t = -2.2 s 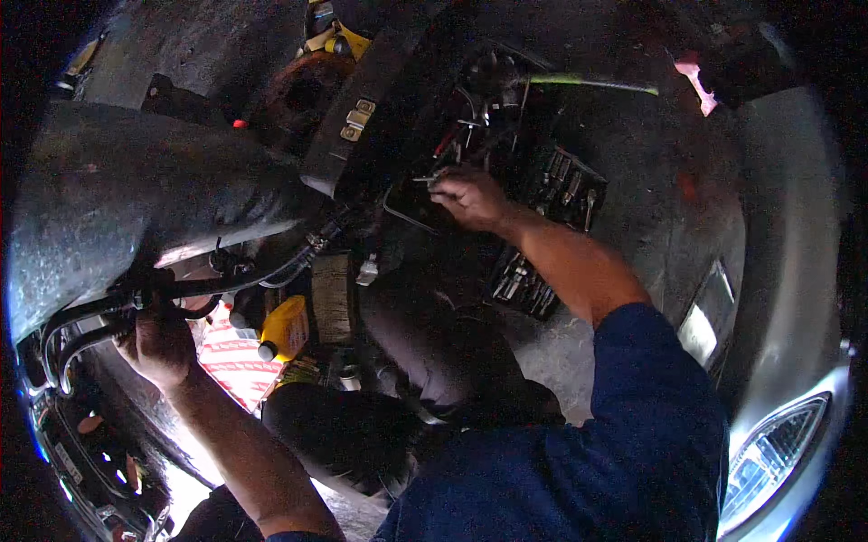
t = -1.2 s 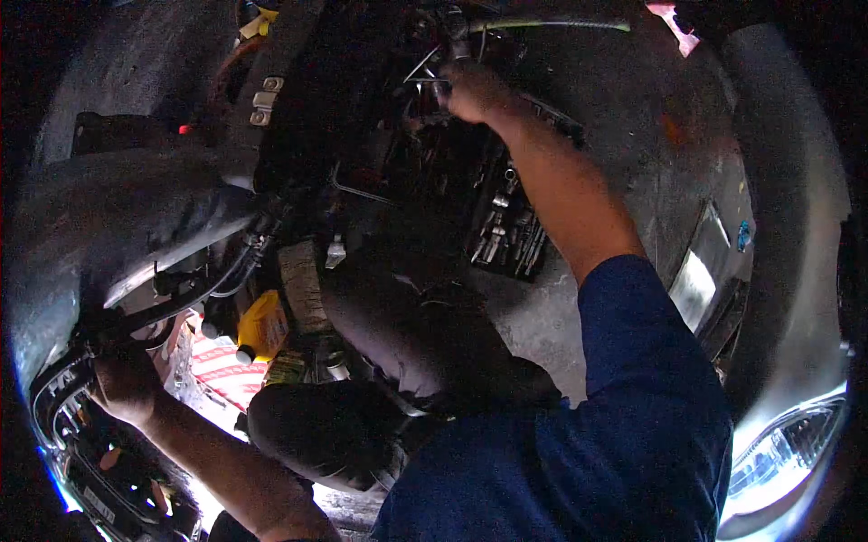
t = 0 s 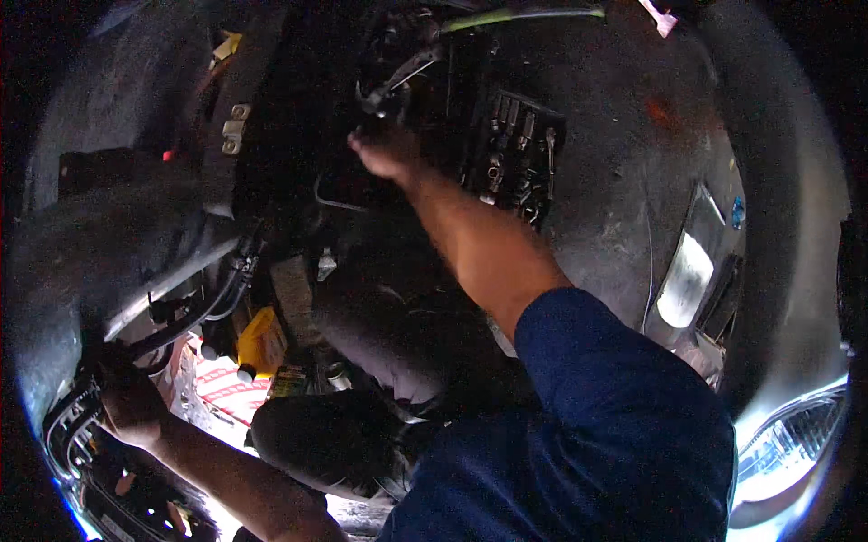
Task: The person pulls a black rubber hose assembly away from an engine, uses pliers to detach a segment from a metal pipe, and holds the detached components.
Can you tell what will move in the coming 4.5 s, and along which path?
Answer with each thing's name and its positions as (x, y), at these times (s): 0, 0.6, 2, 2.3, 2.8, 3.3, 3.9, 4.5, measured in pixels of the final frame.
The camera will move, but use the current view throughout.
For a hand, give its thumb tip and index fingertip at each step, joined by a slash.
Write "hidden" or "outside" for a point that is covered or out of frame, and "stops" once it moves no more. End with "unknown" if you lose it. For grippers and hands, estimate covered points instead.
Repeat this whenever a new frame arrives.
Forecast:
black rubber hose assembly: (128, 355) (123, 365) (126, 365) (127, 369) (132, 327) (133, 355) (121, 350) (122, 360)
left hand: (106, 365)/(94, 353) (105, 375)/(92, 363) (103, 384)/(92, 359) (94, 395)/(89, 373) (116, 323)/(101, 312) (105, 376)/(96, 349) (110, 354)/(95, 346) (114, 360)/(95, 353)
right hand: (345, 142)/(359, 124) (382, 126)/(399, 114) (319, 177)/(331, 144) (371, 184)/(374, 169) (467, 150)/(467, 148) (414, 166)/(419, 158) (431, 128)/(430, 123) (428, 100)/(427, 92)

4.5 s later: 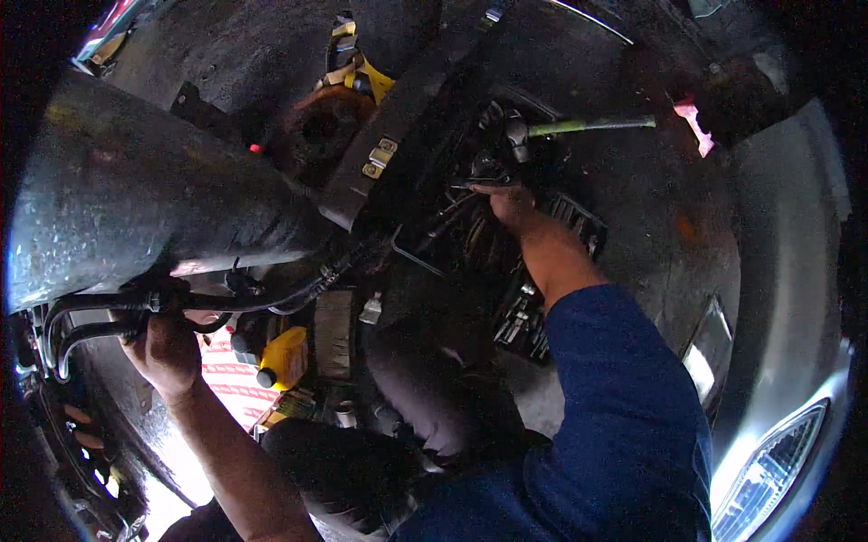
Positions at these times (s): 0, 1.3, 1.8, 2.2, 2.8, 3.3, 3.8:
black rubber hose assembly: (174, 301) (182, 280) (184, 318) (156, 366) (152, 360) (165, 349) (177, 352)
black-handled screwdriver: hidden (552, 182) (323, 293) (198, 360) (173, 364) (178, 345) (226, 319)
left hand: (165, 297)/(148, 279) (174, 279)/(161, 260) (171, 318)/(156, 296) (172, 378)/(139, 344) (164, 367)/(137, 339) (183, 353)/(150, 327) (195, 353)/(158, 324)
right hand: (498, 188)/(498, 181) (579, 194)/(569, 185) (376, 299)/(346, 276) (231, 351)/(196, 339) (194, 351)/(166, 347) (200, 332)/(170, 330) (233, 313)/(234, 306)

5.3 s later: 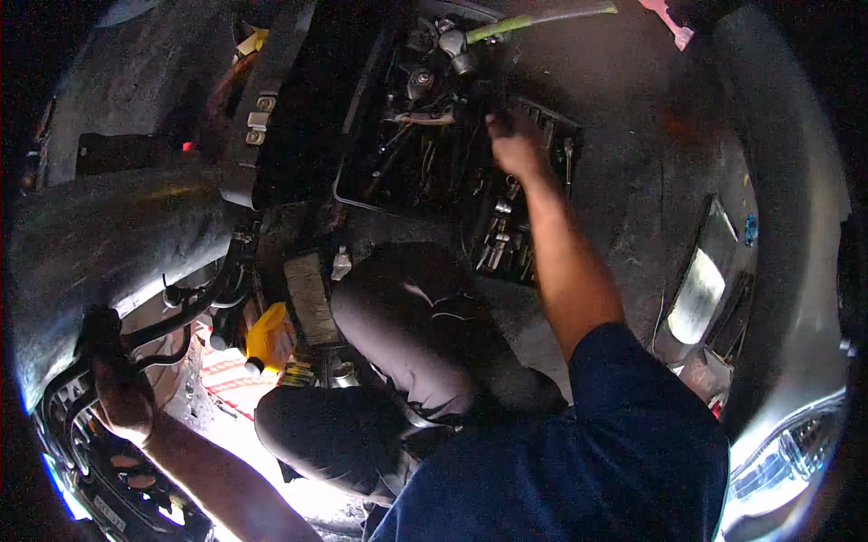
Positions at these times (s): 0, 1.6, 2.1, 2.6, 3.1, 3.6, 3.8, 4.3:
black rubber hose assembly: (125, 343) (131, 353) (126, 358) (126, 347) (126, 346) (129, 347) (138, 324) (133, 355)
left hand: (98, 370)/(90, 322) (109, 372)/(99, 348) (110, 375)/(101, 351) (105, 366)/(97, 335) (102, 369)/(98, 330) (106, 349)/(99, 323) (114, 352)/(107, 313) (108, 380)/(104, 346)
right hand: (485, 116)/(498, 102) (468, 209)/(446, 178) (416, 134)/(418, 116) (368, 176)/(379, 165) (400, 161)/(406, 156) (488, 32)/(522, 28) (586, 5)/(587, 11) (491, 23)/(502, 14)

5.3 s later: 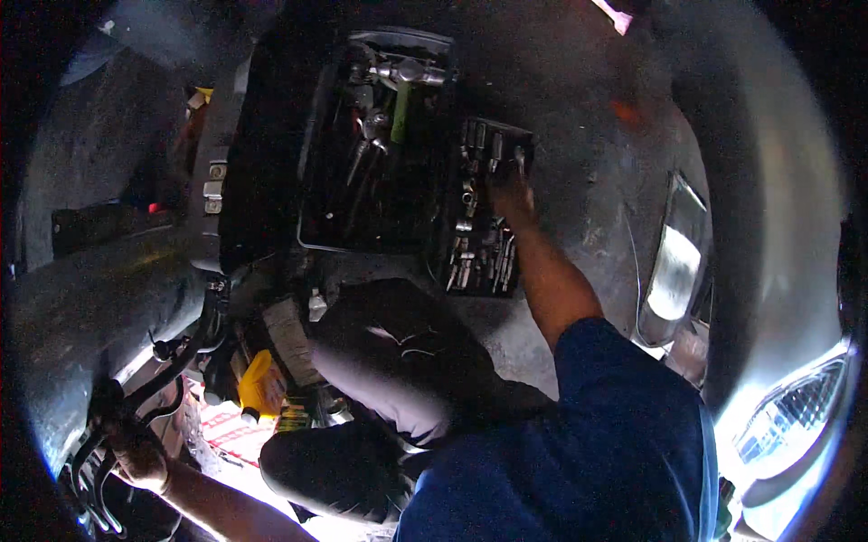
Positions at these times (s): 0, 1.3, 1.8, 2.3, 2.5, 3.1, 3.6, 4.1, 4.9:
black rubber hose assembly: (126, 404) (128, 398) (131, 406) (132, 403) (128, 380) (162, 505) outside outside outside
black tray of sockets: (487, 207) (398, 134) (372, 143) (386, 129) (386, 129) hidden hidden hidden hidden
toolbox lid with metal latches: (244, 149) (244, 149) (244, 149) (244, 149) (277, 94) (367, 138) stops
left hand: (107, 420)/(99, 388) (112, 403)/(100, 379) (116, 414)/(105, 386) (118, 409)/(106, 381) (118, 396)/(106, 368) (144, 499)/(139, 484) outside/(190, 531) outside outside
right hand: (488, 166)/(506, 152) (395, 105)/(415, 70) (377, 138)/(382, 128) (332, 153)/(363, 120) (218, 201)/(246, 171) (429, 232)/(449, 221) (409, 389)/(424, 349) outside/(557, 534) outside

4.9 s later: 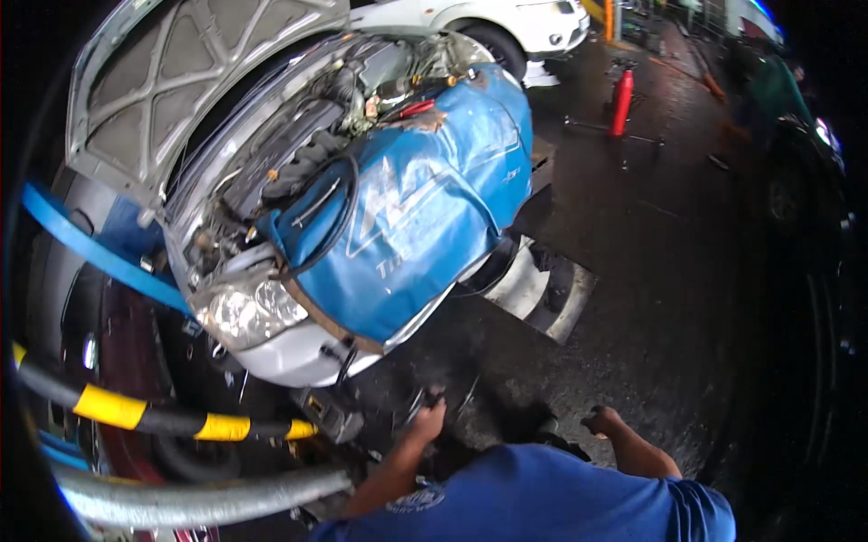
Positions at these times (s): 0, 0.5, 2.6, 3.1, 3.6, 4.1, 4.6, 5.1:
black rubber hose assembly: (423, 398) (568, 237) (671, 112) (671, 111) (666, 117) (662, 116) (655, 120) (621, 169)
left hand: (442, 400)/(439, 392) (570, 241)/(569, 225) (658, 98)/(658, 93) (658, 97)/(657, 93) (636, 105)/(643, 109) (636, 100)/(640, 102) (639, 105)/(643, 108) (608, 169)/(614, 175)
right hand: (578, 420)/(586, 407) (635, 324)/(639, 317) (717, 169)/(712, 163) (719, 170)/(714, 165) (725, 166)/(717, 164) (715, 173)/(708, 174) (710, 176)/(704, 179) (674, 139)/(666, 139)

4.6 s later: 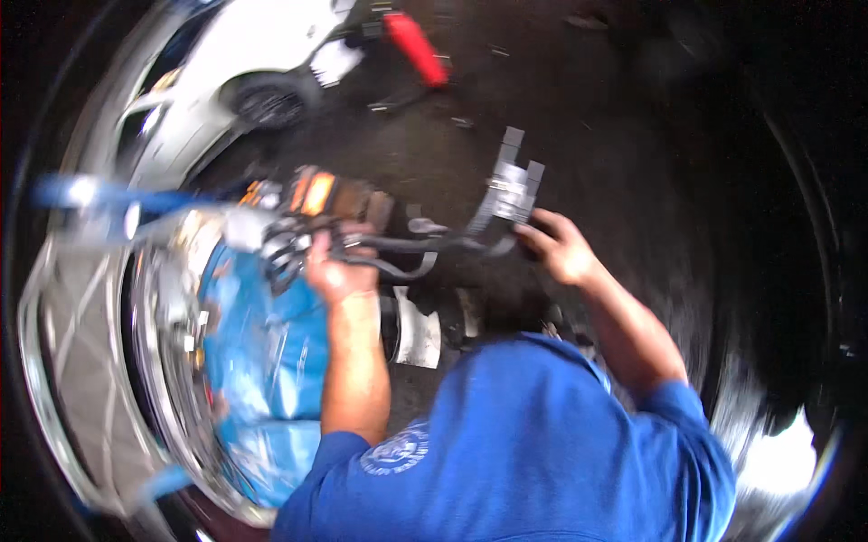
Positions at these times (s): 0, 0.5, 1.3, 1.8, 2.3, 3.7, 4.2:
black rubber hose assembly: (355, 241) (373, 321) (313, 450) (321, 470) (316, 480) (300, 468) (318, 479)
red-handled pliers: (210, 392) (210, 392) (211, 396) (207, 388) (242, 433) (259, 413) (273, 407)
left hand: (325, 227)/(338, 216) (365, 316)/(382, 306) (307, 448)/(306, 448) (299, 465)/(298, 468) (295, 460)/(293, 466) (282, 444)/(278, 451) (288, 443)/(293, 449)
right hand: (526, 227)/(522, 224) (414, 228)/(412, 215) (216, 400)/(211, 386) (210, 392)/(206, 381) (241, 415)/(232, 410) (255, 389)/(247, 403) (280, 396)/(275, 393)

